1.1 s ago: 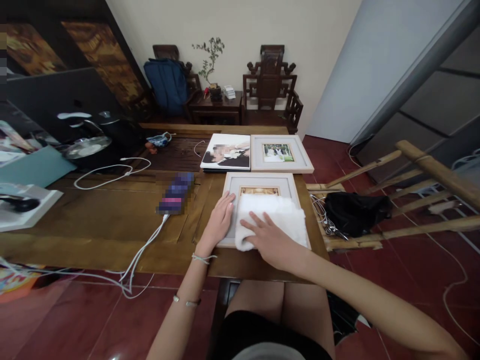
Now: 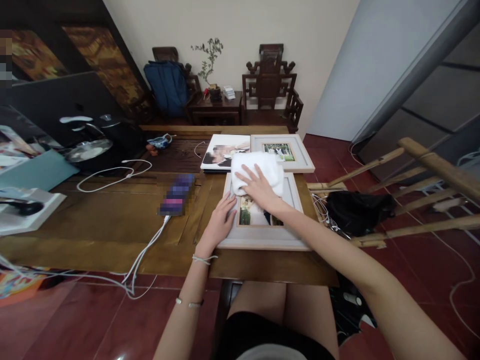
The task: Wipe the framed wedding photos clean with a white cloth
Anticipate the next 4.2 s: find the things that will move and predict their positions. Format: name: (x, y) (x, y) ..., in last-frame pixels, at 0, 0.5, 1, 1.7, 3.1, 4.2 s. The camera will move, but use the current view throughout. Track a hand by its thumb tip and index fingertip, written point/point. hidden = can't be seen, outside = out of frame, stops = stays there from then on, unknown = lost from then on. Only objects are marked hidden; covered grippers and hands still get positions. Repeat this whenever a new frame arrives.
white cloth: (258, 173) (300, 177) (304, 224) (289, 231) (279, 186) (276, 177)
right hand: (249, 189)/(244, 191) (293, 189)/(282, 190) (311, 237)/(282, 234) (284, 259)/(263, 250) (270, 205)/(258, 198) (264, 193)/(255, 186)

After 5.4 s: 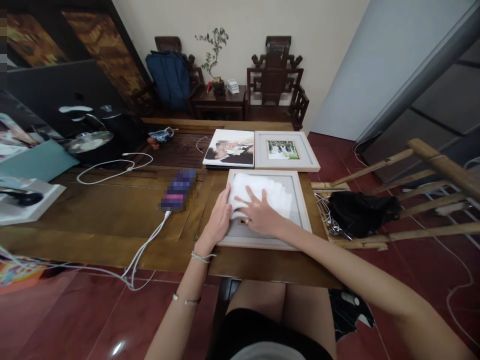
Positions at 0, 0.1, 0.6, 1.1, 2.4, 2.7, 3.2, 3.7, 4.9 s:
white cloth: (259, 197) (263, 215) (294, 222) (308, 225) (309, 177) (315, 229) (285, 178) (289, 238) (284, 182)
left hand: (230, 204)/(230, 185) (231, 204)/(234, 187) (234, 201)/(240, 195) stops
right hand: (243, 218)/(235, 214) (250, 237)/(238, 234) (282, 246)/(266, 245) (287, 253)/(278, 245) (296, 194)/(288, 191) (310, 249)/(292, 251) (290, 194)/(269, 191) (301, 267)/(264, 258) (277, 198)/(260, 191)

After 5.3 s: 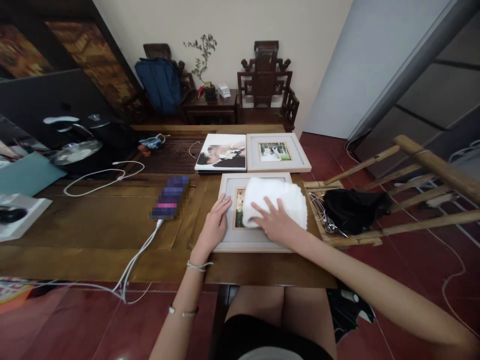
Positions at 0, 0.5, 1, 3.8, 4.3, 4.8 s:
white cloth: (275, 204) (261, 211) (268, 224) (313, 242) stops
framed wedding photo with golden background: (257, 210) (257, 210) (257, 210) (366, 149) (331, 136) (285, 153)
framed wedding photo with green garden: (275, 152) (275, 152) (275, 152) (286, 144) (253, 188) (239, 218)
left hand: (225, 213)/(236, 200) (228, 209)/(231, 195) (224, 207)/(224, 193) (268, 160)/(266, 158) (206, 221)/(203, 214) (197, 253)/(196, 245)
right hand: (267, 226)/(251, 219) (250, 230)/(234, 224) (267, 242)/(246, 243) (430, 189)/(423, 174) (382, 165)/(380, 151) (316, 165)/(318, 159)

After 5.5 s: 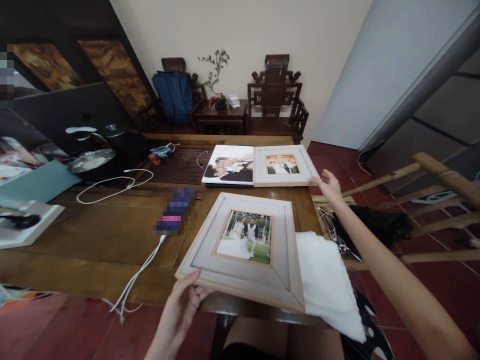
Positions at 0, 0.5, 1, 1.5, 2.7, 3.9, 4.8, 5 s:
white cloth: (328, 282) (322, 271) (403, 304) (438, 300) (318, 230) (322, 255) (307, 255) (308, 230)
framed wedding photo with green garden: (245, 237) (240, 229) (242, 229) (254, 223) (260, 222) stops
left hand: (204, 273)/(202, 258) (201, 269)/(200, 251) (205, 267)/(204, 254) (221, 259)/(219, 252) (232, 224)/(240, 212) (228, 228)/(239, 213) (230, 224)/(239, 213) (230, 224)/(239, 213)

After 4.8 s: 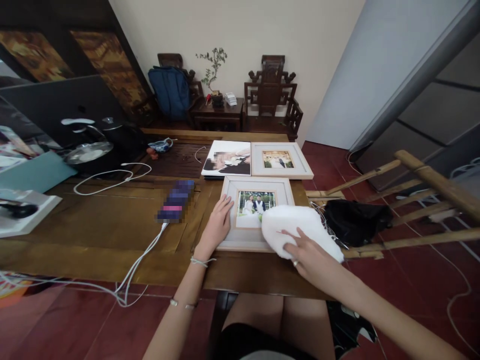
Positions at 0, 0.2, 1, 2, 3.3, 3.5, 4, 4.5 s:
white cloth: (299, 230) (300, 206) (294, 215) (294, 238) (285, 184) (292, 220) (280, 182) (275, 238)
right hand: (302, 251)/(282, 248) (322, 224)/(299, 221) (292, 234)/(276, 230) (290, 261)/(272, 255) (281, 203)/(267, 201) (288, 244)/(268, 240) (276, 201)/(261, 197) (272, 267)/(250, 264)

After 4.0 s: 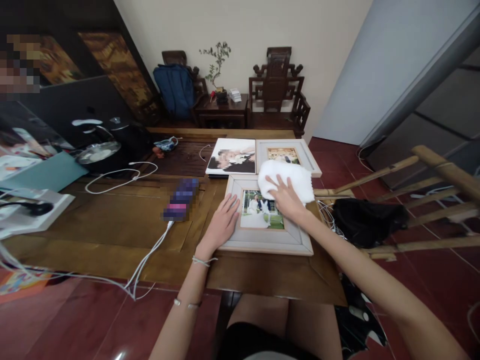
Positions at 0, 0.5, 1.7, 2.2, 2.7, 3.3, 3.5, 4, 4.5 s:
white cloth: (286, 182) (281, 240) (293, 226) (315, 230) (308, 185) (279, 176) (310, 186) (300, 222) (289, 195)
right hand: (282, 201)/(266, 197) (278, 270)/(255, 266) (278, 250)/(269, 254) (293, 249)/(286, 255) (297, 198)/(286, 198) (270, 189)/(265, 192) (297, 196)/(289, 199) (311, 239)/(289, 239) (278, 212)/(272, 210)

